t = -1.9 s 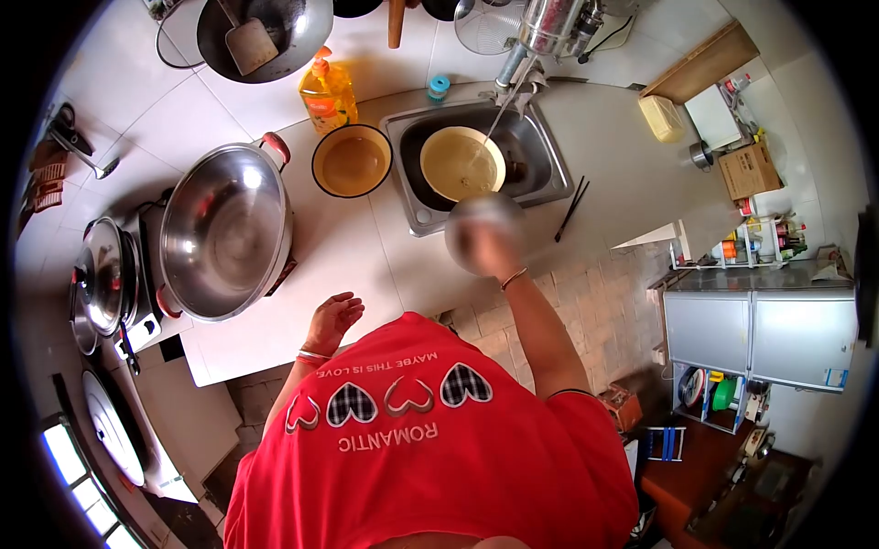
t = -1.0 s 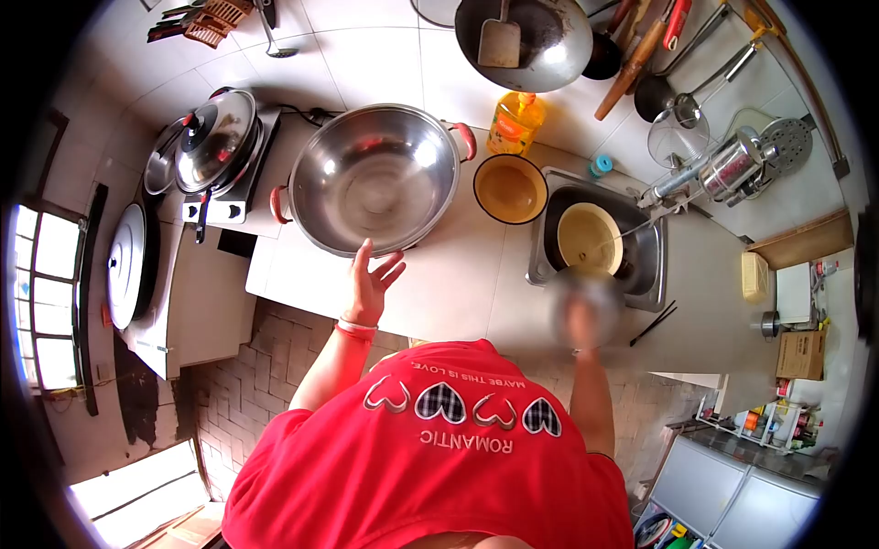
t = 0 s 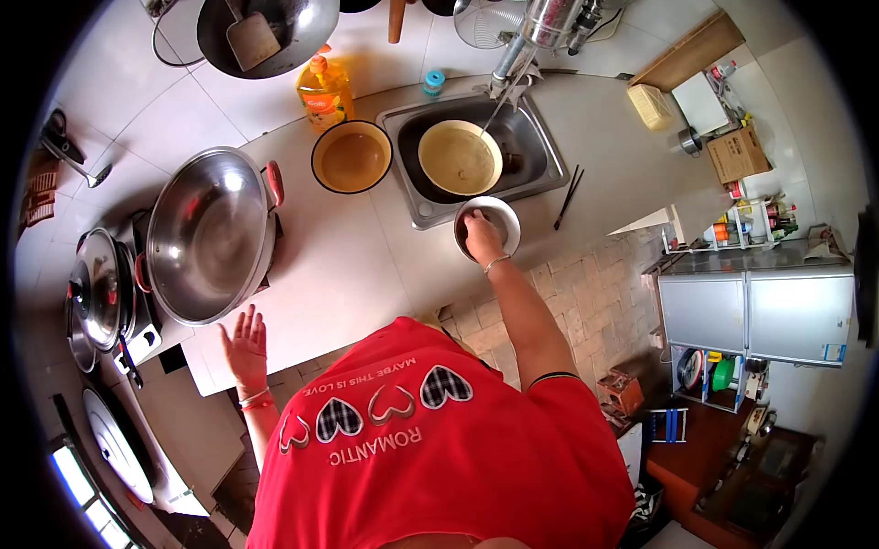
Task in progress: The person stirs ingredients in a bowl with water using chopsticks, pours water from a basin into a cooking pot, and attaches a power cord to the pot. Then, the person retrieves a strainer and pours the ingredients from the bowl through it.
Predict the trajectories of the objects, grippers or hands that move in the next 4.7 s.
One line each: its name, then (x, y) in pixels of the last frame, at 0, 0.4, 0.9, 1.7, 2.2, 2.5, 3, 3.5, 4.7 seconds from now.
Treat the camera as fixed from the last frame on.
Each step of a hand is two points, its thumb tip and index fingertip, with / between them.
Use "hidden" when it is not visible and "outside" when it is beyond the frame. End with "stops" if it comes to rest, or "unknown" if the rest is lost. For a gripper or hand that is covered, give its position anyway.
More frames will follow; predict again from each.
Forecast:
left hand: (218, 325)/(244, 309) (286, 313)/(301, 305) (342, 303)/(351, 296) (350, 299)/(358, 292) (340, 293)/(347, 285) (335, 303)/(338, 295) (339, 291)/(343, 281) (302, 333)/(305, 325) (428, 175)/(419, 169)
right hand: (470, 230)/(465, 221) (486, 237)/(484, 220) (475, 230)/(473, 223) (486, 224)/(484, 224) (574, 213)/(573, 225) (580, 234)/(583, 236) outside outside (502, 159)/(498, 160)

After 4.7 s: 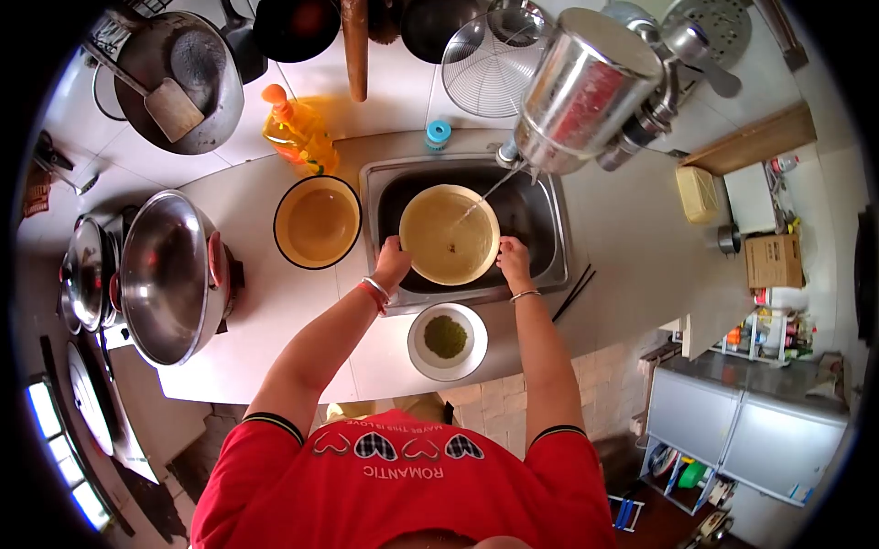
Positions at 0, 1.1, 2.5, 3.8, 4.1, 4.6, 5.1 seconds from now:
pale yellow enamel basin: (449, 235) (486, 231) (167, 402) (126, 353) (127, 354) (129, 360) (123, 346)
left hand: (407, 250)/(401, 238) (430, 246)/(427, 232) (154, 426)/(156, 415) (128, 382)/(130, 375) (131, 383)/(134, 378) (137, 387)/(139, 382) (142, 379)/(143, 376)
right hand: (502, 241)/(498, 240) (546, 230)/(548, 229) (233, 353)/(240, 355) (152, 286)/(158, 289) (151, 281)/(156, 286) (144, 285)/(154, 292) (119, 258)/(130, 254)

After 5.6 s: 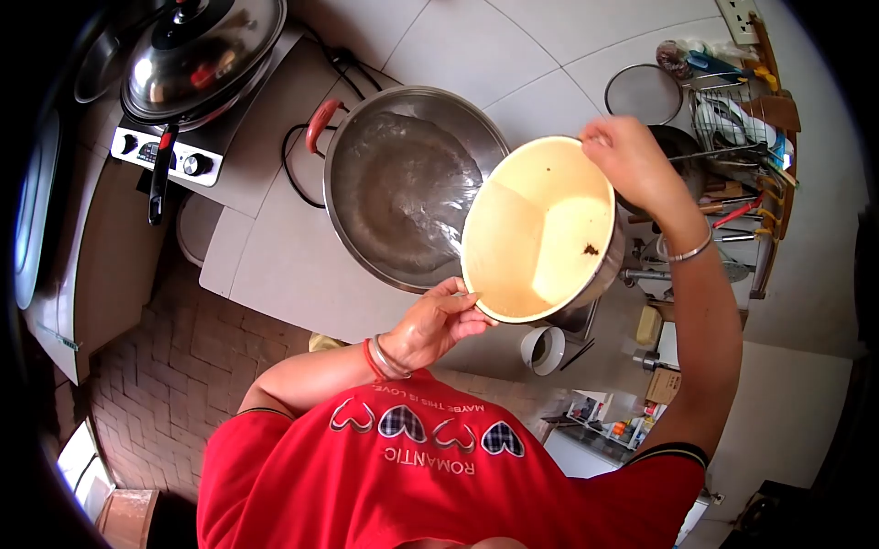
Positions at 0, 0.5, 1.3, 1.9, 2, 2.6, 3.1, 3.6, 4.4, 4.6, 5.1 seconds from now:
pale yellow enamel basin: (541, 231) (542, 222) (607, 323) (566, 288) (557, 287) stops
left hand: (473, 290)/(482, 291) (483, 286)/(495, 285) (581, 321)/(578, 319) (547, 283)/(546, 282) (534, 282)/(533, 281) (534, 318)/(532, 313) (440, 341)/(440, 334) (425, 339)/(425, 331) (444, 349)/(446, 350) (455, 351)/(451, 355) (427, 338)/(412, 356)
right hand: (588, 144)/(589, 143) (518, 101)/(515, 102) (626, 332)/(625, 322) (578, 300)/(576, 298) (573, 301)/(570, 299) (706, 331)/(708, 324) (721, 313)/(717, 301) (726, 309)/(721, 299) (655, 348)/(651, 347) (589, 362)/(581, 365) (496, 419)/(476, 431)

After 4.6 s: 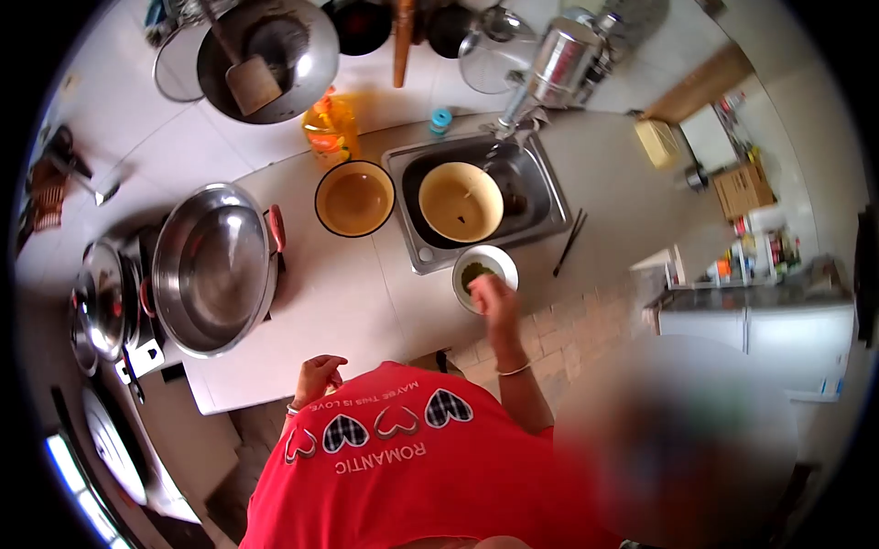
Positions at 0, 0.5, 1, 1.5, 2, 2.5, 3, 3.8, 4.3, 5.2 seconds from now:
left hand: (336, 360)/(343, 364) (314, 362)/(313, 384) (395, 481)/(391, 485) outside/(438, 547) outside outside outside outside outside outside
right hand: (482, 279)/(475, 290) (404, 411)/(395, 431) (445, 513)/(442, 507) outside outside outside outside unknown

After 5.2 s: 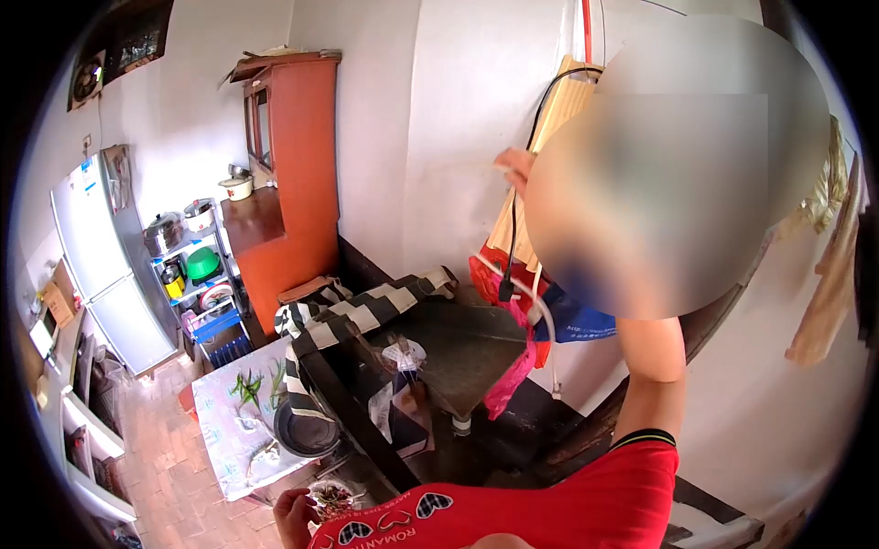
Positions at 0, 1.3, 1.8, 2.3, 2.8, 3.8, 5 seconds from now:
white power cord: (538, 305) (507, 358) outside hidden hidden hidden hidden
right hand: (514, 176)/(507, 166) (654, 312)/(650, 296) outside unknown

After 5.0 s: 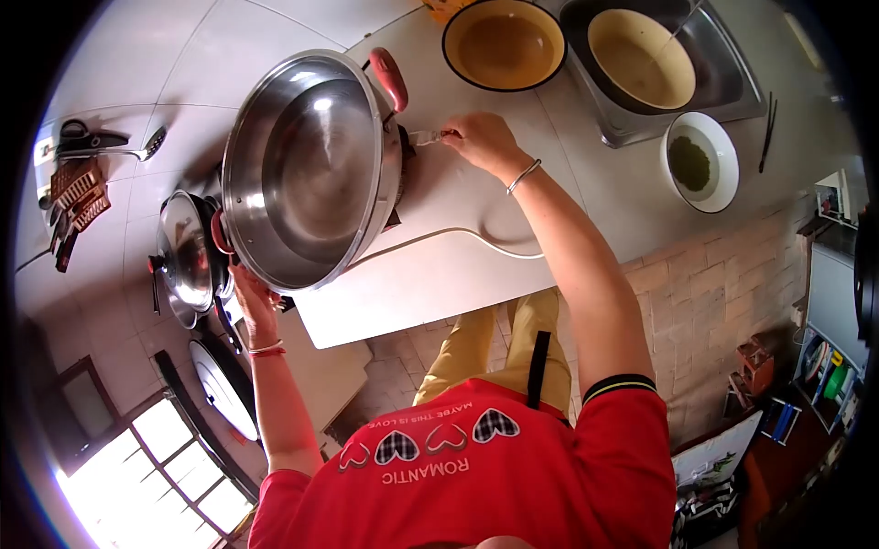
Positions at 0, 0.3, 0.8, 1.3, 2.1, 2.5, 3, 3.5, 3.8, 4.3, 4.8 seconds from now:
white power cord: (474, 233) (472, 230) (466, 230) (475, 211) (464, 237) (468, 240) (468, 228) (460, 254) (434, 323) (483, 280) (477, 253)
left hand: (232, 265)/(257, 255) (237, 242)/(248, 229) (234, 226)/(227, 218) (237, 229)/(235, 236) (240, 232)/(225, 218) (238, 233)/(223, 224) (236, 234)/(230, 236) (237, 231)/(232, 234) (238, 231)/(228, 228) (240, 233)/(229, 231) (238, 234)/(231, 243)
right hand: (447, 138)/(450, 138) (442, 133)/(444, 131) (432, 130)/(436, 126) (505, 130)/(505, 113) (431, 137)/(430, 130) (428, 136)/(429, 132) (435, 130)/(425, 122) (565, 112)/(513, 114) (597, 229)/(585, 147) (449, 132)/(458, 138) (416, 128)/(425, 137)

